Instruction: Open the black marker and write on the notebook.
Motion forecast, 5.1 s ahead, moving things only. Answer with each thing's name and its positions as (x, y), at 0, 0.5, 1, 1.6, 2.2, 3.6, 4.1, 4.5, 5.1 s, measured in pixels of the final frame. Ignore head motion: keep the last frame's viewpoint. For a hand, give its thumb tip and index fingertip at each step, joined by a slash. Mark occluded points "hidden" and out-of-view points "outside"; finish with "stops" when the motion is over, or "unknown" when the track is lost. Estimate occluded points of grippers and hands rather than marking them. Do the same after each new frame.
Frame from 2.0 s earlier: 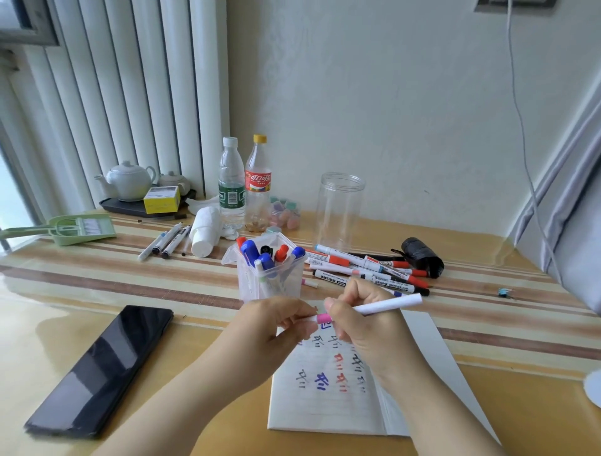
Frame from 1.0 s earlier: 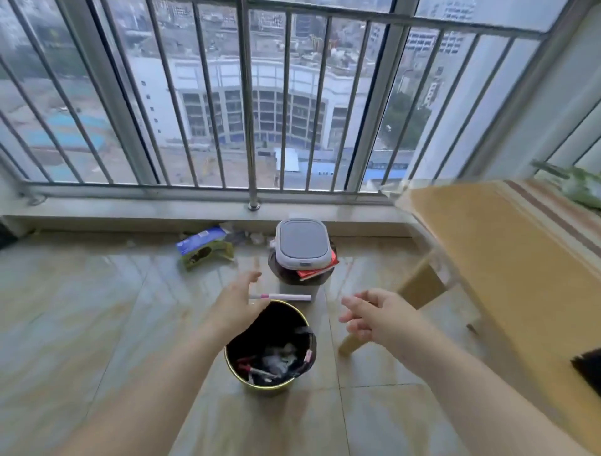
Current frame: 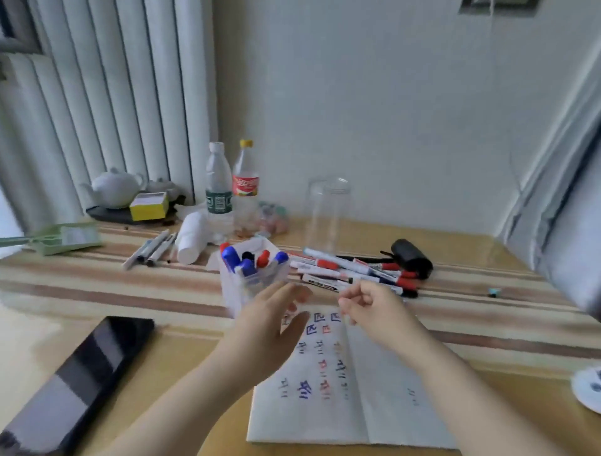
black whiteboard marker: (327, 284) (331, 283) (368, 293) (366, 312) (364, 332) (345, 333) (351, 332) (348, 332) (359, 314)
left hand: (308, 311)/(315, 294) (324, 312)/(328, 302) (341, 313)/(334, 315) (320, 349)/(319, 363) (286, 315)/(282, 318) (278, 326)/(283, 324) (278, 326)/(283, 323) (279, 328)/(285, 324) (290, 330)/(297, 326)
right hand: (337, 301)/(337, 303) (349, 289)/(350, 284) (335, 303)/(333, 317) (312, 364)/(301, 336) (354, 298)/(340, 289) (305, 330)/(323, 343) (313, 331)/(329, 341) (310, 328)/(326, 341) (308, 306)/(329, 324)

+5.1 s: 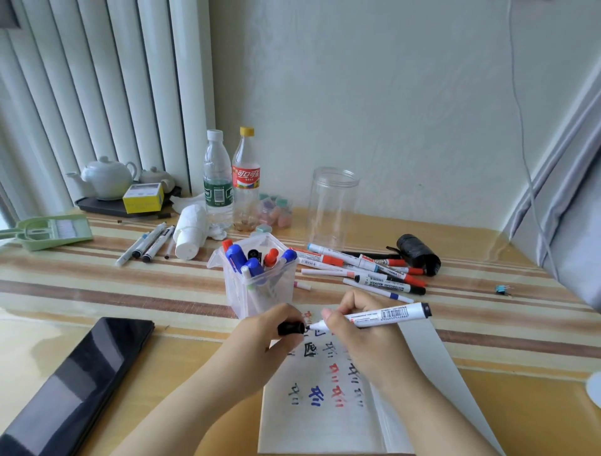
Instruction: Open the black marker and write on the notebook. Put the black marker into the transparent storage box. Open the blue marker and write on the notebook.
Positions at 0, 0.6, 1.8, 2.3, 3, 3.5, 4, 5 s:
black whiteboard marker: (374, 318) (375, 309) (233, 241) stops
thick white marker with light blue end: (343, 257) (343, 257) (343, 257) (336, 253) (382, 299) (408, 358) (441, 386) (378, 330)
left hand: (299, 334)/(308, 331) (320, 340)/(330, 353) (334, 276)/(341, 263) (332, 305)/(338, 290) (347, 314)/(337, 308) (327, 363)/(326, 366) (304, 361)/(282, 381) (308, 355)/(311, 335)
right hand: (320, 309)/(343, 330) (321, 320)/(351, 338) (363, 267)/(361, 271) (349, 258)/(345, 252) (359, 304)/(350, 307) (330, 387)/(317, 353) (314, 369)/(306, 315) (335, 323)/(337, 337)

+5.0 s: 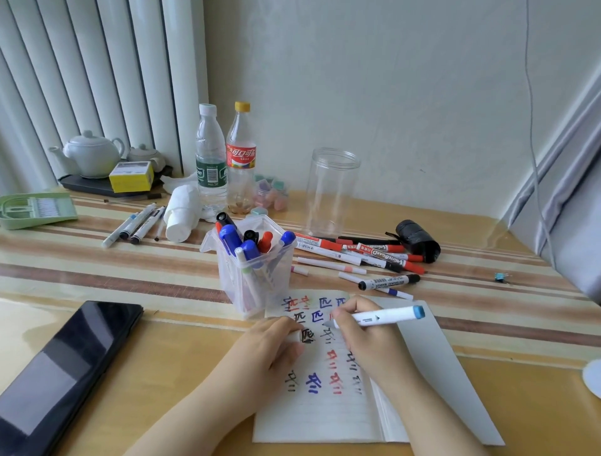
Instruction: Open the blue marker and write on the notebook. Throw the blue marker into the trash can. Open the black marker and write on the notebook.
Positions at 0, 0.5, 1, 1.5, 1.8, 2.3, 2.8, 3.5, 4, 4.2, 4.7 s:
thick white marker with light blue end: (379, 317) (385, 314) (389, 321) (359, 322) (366, 334) outside hidden hidden hidden hidden hidden
black whiteboard marker: (388, 282) (388, 282) (388, 282) (388, 282) (388, 282) (388, 282) hidden hidden (382, 284) (375, 284) (388, 267)
left hand: (306, 342)/(308, 322) (304, 337)/(306, 320) (318, 349)/(315, 331) (313, 349)/(301, 358) (315, 355)/(307, 361) outside unknown
right hand: (333, 309)/(335, 323) (339, 312)/(346, 324) (338, 323)/(345, 337) (312, 330)/(325, 344) (307, 330)/(326, 348) outside unknown

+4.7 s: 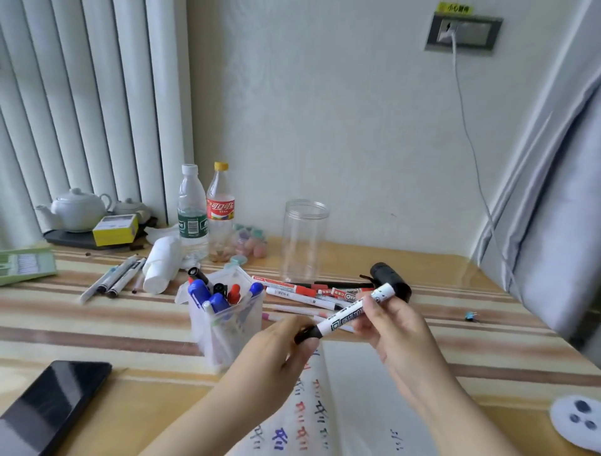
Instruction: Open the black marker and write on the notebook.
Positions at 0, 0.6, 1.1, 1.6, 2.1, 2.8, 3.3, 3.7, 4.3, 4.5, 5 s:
black whiteboard marker: (347, 314) (343, 353) (338, 387) (339, 354) (337, 368) (340, 372) (341, 370) (346, 367) (367, 354) (379, 370) (344, 360)
left hand: (318, 335)/(319, 331) (287, 401)/(276, 413) (267, 365)/(266, 368) (276, 357)/(274, 356) (272, 371)/(278, 363) (276, 372)/(279, 362) (275, 375)/(278, 363) (276, 375)/(278, 364) (291, 377)/(290, 377) (304, 398)/(309, 399) (308, 407)/(307, 420)
right hand: (360, 297)/(353, 305) (279, 412)/(273, 397) (317, 361)/(303, 346) (306, 332)/(298, 355) (298, 362)/(320, 373) (304, 370)/(323, 380) (299, 366)/(323, 380) (308, 364)/(328, 378) (319, 351)/(337, 367) (323, 374)/(345, 389) (290, 369)/(313, 392)

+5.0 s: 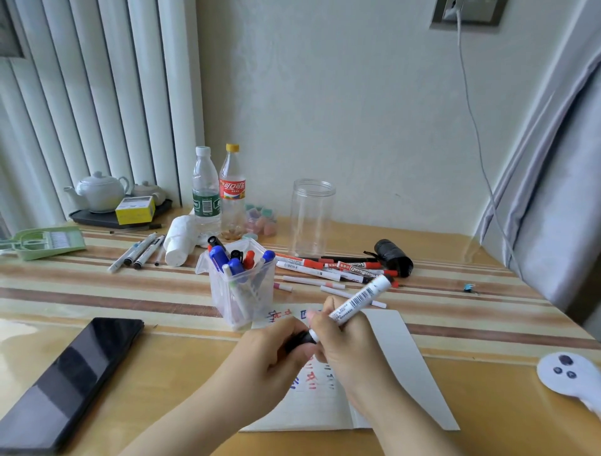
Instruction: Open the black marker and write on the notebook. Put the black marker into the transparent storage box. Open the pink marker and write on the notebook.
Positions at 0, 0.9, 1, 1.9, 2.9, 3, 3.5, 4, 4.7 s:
black whiteboard marker: (347, 310) hidden hidden (234, 243) stops
white marker with pink band: (282, 287) (282, 287) (282, 287) (318, 271) (346, 325) (350, 332) (349, 314) (357, 324) (352, 328)
left hand: (317, 344)/(316, 352) (239, 241)/(241, 225) (260, 239)/(262, 227) (293, 306)/(293, 293) (275, 343)/(273, 356) (274, 332)/(272, 342) (309, 363)/(322, 359) (314, 358)/(322, 361) (316, 360)/(322, 362)
right hand: (301, 314)/(321, 333) (322, 260)/(318, 270) (319, 272)/(316, 277) (297, 284)/(298, 286) (323, 347)/(310, 330) (344, 333)/(331, 310) (328, 322)/(317, 314) (323, 319)/(331, 331) (320, 323)/(334, 335)

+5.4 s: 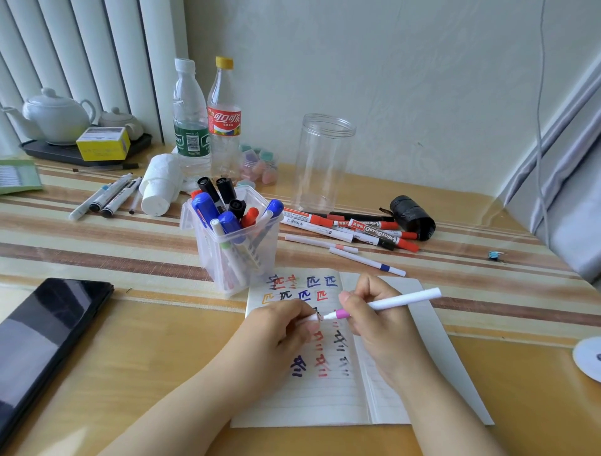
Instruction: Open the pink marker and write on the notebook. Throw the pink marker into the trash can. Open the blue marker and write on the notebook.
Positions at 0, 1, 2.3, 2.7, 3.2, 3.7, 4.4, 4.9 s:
white marker with pink band: (383, 304) (348, 294) hidden hidden hidden hidden hidden hidden
thin white marker with dark blue band: (367, 261) (367, 261) hidden hidden (362, 259) (373, 252) (358, 278) (347, 298)
left hand: (321, 318)/(320, 327) (293, 312)/(298, 325) unknown
right hand: (337, 295)/(360, 316) (284, 290)/(316, 313) unknown

